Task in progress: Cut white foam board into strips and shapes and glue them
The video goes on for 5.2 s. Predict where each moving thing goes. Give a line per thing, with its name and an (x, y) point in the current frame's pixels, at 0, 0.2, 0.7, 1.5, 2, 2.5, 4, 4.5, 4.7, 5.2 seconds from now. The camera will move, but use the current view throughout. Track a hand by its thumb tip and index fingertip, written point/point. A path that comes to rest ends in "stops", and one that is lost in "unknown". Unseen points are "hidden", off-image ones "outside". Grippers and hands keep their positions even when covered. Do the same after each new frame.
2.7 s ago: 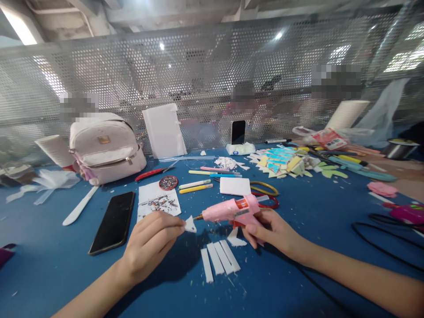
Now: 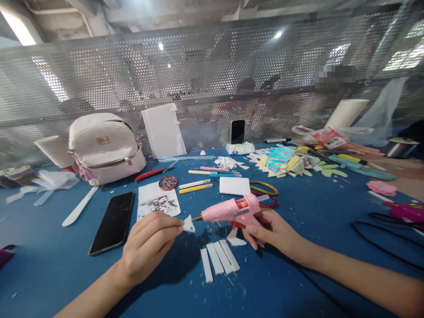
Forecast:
pink hot glue gun: (237, 211) (236, 212) (237, 209) (234, 213) (234, 212) (235, 211) (242, 191) (269, 178) (295, 177) (320, 188)
white foam triangle with eye: (189, 225) (188, 225) (182, 212) (187, 217) (186, 215) (187, 217) (186, 220) (184, 224) stops
left hand: (176, 228)/(184, 233) (174, 229)/(183, 234) (178, 213)/(177, 212) (183, 216)/(179, 217) (182, 216)/(178, 216) (183, 218)/(179, 218) (181, 219)/(180, 217) (180, 221)/(181, 224) (179, 222)/(180, 224) (178, 225)/(177, 227)
right hand: (242, 225)/(243, 237) (243, 226)/(247, 240) (242, 222)/(247, 236) (240, 224)/(250, 243) (240, 225)/(248, 243) (241, 223)/(250, 241) (246, 202)/(253, 219) (269, 185)/(277, 202) (294, 184)/(296, 197) (319, 198)/(316, 202)

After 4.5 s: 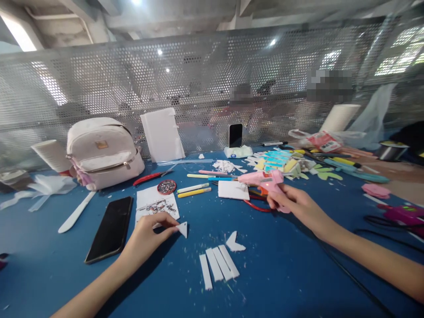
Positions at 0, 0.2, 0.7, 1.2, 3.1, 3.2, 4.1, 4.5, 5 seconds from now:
pink hot glue gun: (266, 182) (292, 180) (316, 191) (321, 195) (325, 198) stops
white foam triangle with eye: (183, 229) (182, 229) (182, 231) (182, 229) (182, 233) (182, 235) (186, 257) (188, 260) (188, 261)
white foam strip: (205, 272) (205, 272) (205, 272) (205, 272) (205, 272) (205, 272) (201, 261) (200, 258) (200, 258)
white foam strip: (214, 265) (214, 265) (214, 265) (214, 265) (214, 265) (214, 265) (214, 265) (213, 259) (207, 256)
left hand: (178, 226)/(180, 229) (177, 227)/(178, 229) (176, 230)/(175, 232) (177, 233)/(173, 234) (177, 238)/(181, 229) (179, 242)/(178, 232) (199, 265)/(186, 246) (194, 272)/(188, 246) (198, 274)/(191, 248)
right hand: (267, 189)/(274, 206) (290, 188)/(293, 201) (316, 201)/(313, 206) (321, 208)/(325, 217) unknown

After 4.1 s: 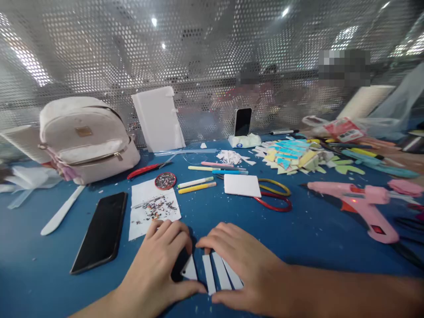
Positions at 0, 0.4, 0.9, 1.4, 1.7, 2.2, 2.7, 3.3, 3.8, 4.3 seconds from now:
white foam strip: (233, 276) (233, 276) (233, 276) (223, 261) stops
white foam strip: (241, 272) (241, 272) (241, 272) (241, 272) (240, 267) (232, 256) stops
left hand: (206, 280)/(190, 255) (200, 286)/(192, 254) (204, 290)/(195, 257) (199, 282)/(193, 256) (204, 290)/(195, 254) (204, 290)/(198, 249) (203, 286)/(198, 253) (207, 294)/(201, 246) (205, 281)/(204, 252) (200, 276)/(196, 257)
right hand: (209, 312)/(196, 252) (221, 302)/(202, 244) (233, 313)/(207, 242) (228, 284)/(210, 240) (240, 298)/(212, 236) (234, 287)/(213, 240) (256, 273)/(232, 237) (244, 285)/(224, 242) (230, 291)/(218, 250) (241, 281)/(226, 247)

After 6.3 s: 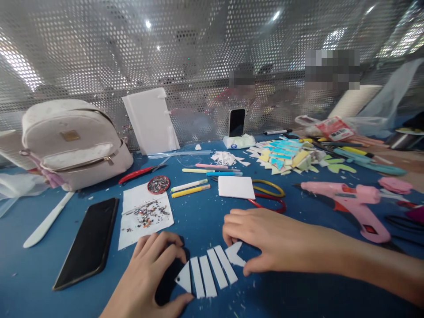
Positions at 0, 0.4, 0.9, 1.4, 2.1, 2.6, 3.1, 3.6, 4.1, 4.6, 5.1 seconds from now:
pale green marker: (194, 170) (194, 170) (194, 170) (194, 170) (194, 170) (194, 170) (194, 170) (188, 172) (182, 170) (184, 172) hidden
white marker: (189, 185) (189, 185) (189, 185) (189, 185) (189, 185) (187, 183) (183, 175) (183, 177) hidden hidden (181, 183)
left hand: (186, 283)/(186, 265) (193, 292)/(183, 267) outside (181, 310)/outside (165, 249)/(144, 279) (163, 248)/(143, 278) (163, 245)/(144, 280) (164, 246)/(147, 285) (164, 246)/(149, 286) stops
right hand: (245, 263)/(237, 250) (244, 266)/(236, 249) (213, 189)/(210, 187) (198, 171)/(197, 166) (190, 189)/(187, 182) (193, 187)/(190, 179) (192, 186)/(190, 177) (191, 182)/(190, 174) (187, 184)/(187, 175) (187, 185)/(187, 176) unknown

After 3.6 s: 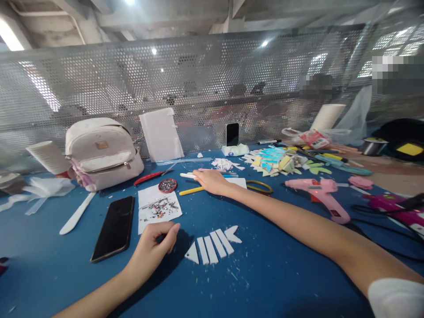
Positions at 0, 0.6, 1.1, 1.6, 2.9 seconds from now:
pale green marker: (192, 175) (188, 173) (190, 175) hidden (193, 187)
left hand: (179, 222)/(167, 252) (179, 222)/(168, 252) (180, 223)/(169, 253) (179, 223)/(169, 252) (199, 261)/(202, 248)

